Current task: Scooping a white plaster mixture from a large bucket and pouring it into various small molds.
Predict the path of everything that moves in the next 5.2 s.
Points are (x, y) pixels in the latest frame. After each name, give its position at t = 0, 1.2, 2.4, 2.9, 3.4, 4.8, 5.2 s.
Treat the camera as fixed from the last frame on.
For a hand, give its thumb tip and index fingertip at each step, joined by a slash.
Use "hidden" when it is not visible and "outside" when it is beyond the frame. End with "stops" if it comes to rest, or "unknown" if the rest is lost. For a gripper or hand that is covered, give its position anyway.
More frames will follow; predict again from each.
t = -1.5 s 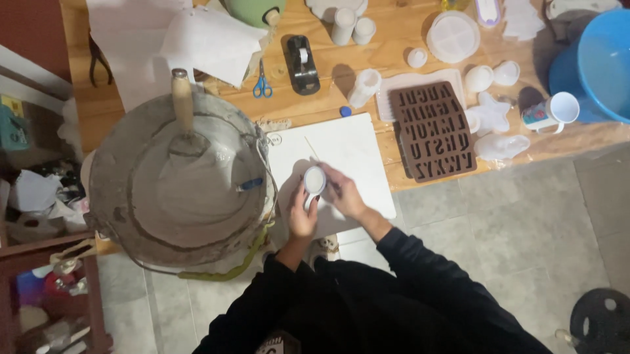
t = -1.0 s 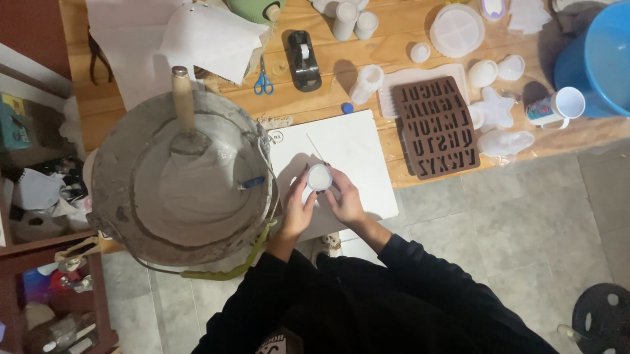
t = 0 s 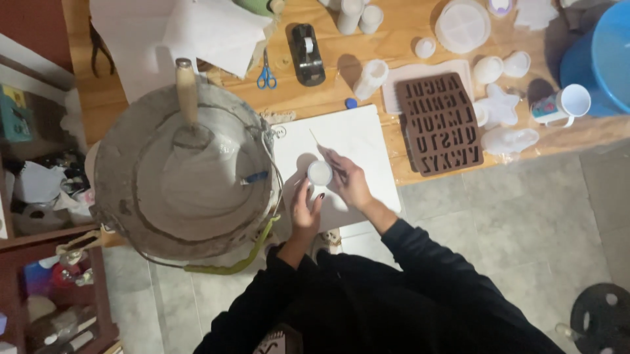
thin wooden skewer: (316, 140) (339, 167) (361, 146) (359, 149) (354, 153) (342, 177) (342, 177)
right hand: (335, 172)/(330, 153) (345, 179)/(349, 177) (350, 156)/(348, 156) (348, 158)/(347, 157) (346, 162)/(345, 162) (321, 190)/(322, 169) (325, 187)/(324, 166)

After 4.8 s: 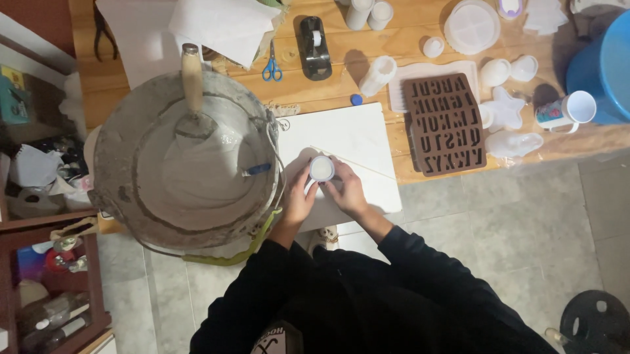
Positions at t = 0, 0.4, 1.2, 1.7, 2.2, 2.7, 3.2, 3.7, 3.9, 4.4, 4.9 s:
left hand: (318, 182)/(311, 161) (319, 181)/(311, 160) (322, 186)/(310, 160) (320, 184)/(312, 163) (322, 186)/(310, 166) (324, 183)/(314, 163) (325, 184)/(314, 164) (325, 185)/(315, 164) (327, 190)/(314, 170) (323, 183)/(313, 162) (327, 193)/(311, 171)
right hand: (326, 183)/(328, 162) (330, 180)/(331, 159) (332, 185)/(334, 160) (331, 184)/(334, 161) (340, 176)/(339, 154) (351, 166)/(347, 151) (349, 157)/(344, 141) (348, 182)/(339, 170) (348, 163)/(336, 152) (355, 160)/(345, 151) (344, 179)/(336, 158)

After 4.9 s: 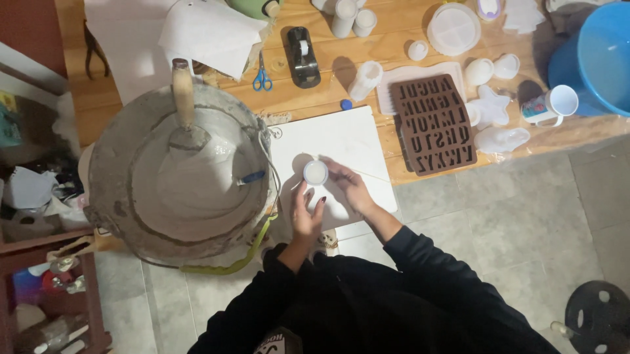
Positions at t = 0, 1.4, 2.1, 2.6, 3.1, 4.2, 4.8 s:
left hand: (322, 198)/(304, 177) (315, 188)/(304, 169) (322, 192)/(301, 172) (324, 186)/(303, 162) (319, 187)/(305, 166) (322, 184)/(303, 163) (322, 194)/(302, 169)
right hand: (337, 183)/(329, 163) (340, 156)/(330, 148) (343, 161)/(330, 155) (343, 162)/(335, 154) (342, 167)/(333, 163) (338, 169)/(331, 164) (334, 179)/(324, 165)

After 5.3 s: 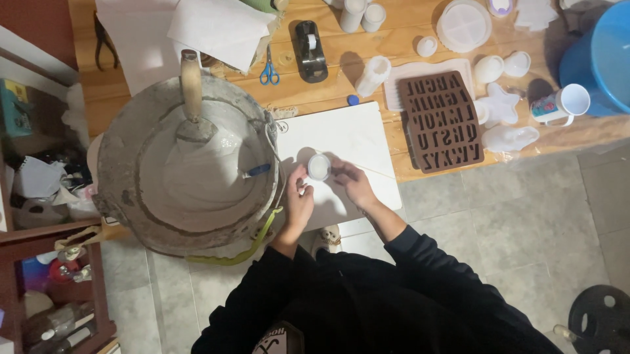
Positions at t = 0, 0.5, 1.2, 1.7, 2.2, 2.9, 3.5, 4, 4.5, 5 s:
left hand: (310, 188)/(306, 167) (311, 189)/(304, 167) (302, 184)/(295, 164) (303, 184)/(299, 164) (312, 186)/(308, 165) (316, 185)/(306, 164) (307, 173)/(316, 156) (311, 188)/(311, 172) (312, 173)/(311, 154) (317, 187)/(310, 167)
right hand: (339, 178)/(333, 163) (337, 180)/(331, 162) (345, 174)/(347, 154) (350, 166)/(345, 153) (324, 190)/(327, 162) (326, 184)/(325, 159) (332, 191)/(336, 171) (342, 179)/(332, 161) (333, 183)/(337, 166) (336, 182)/(329, 159)

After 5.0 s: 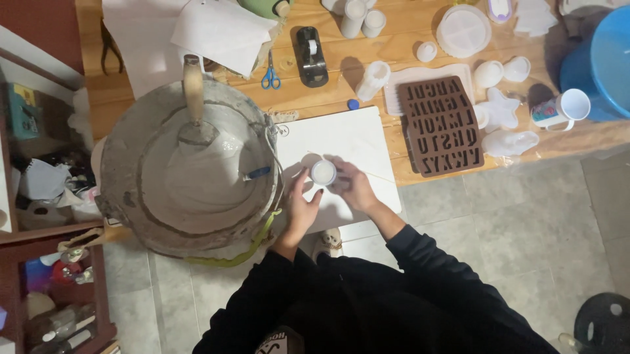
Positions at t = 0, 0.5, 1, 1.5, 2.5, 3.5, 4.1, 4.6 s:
small cylindrical plaster-filled mold: (323, 173) (322, 175) (323, 174) (321, 173) (326, 175) (387, 163) (401, 177) (426, 162)
left hand: (318, 191)/(310, 171) (318, 190)/(311, 168) (318, 189)/(311, 169) (319, 188)/(307, 168) (313, 193)/(308, 173) (352, 179)/(354, 173) (371, 195)/(368, 185) (364, 183)/(377, 176)
right hand: (336, 185)/(329, 162) (340, 186)/(336, 158) (345, 184)/(343, 156) (345, 184)/(343, 154) (324, 192)/(330, 159) (367, 192)/(374, 149) (379, 208)/(381, 155) (408, 198)/(400, 142)

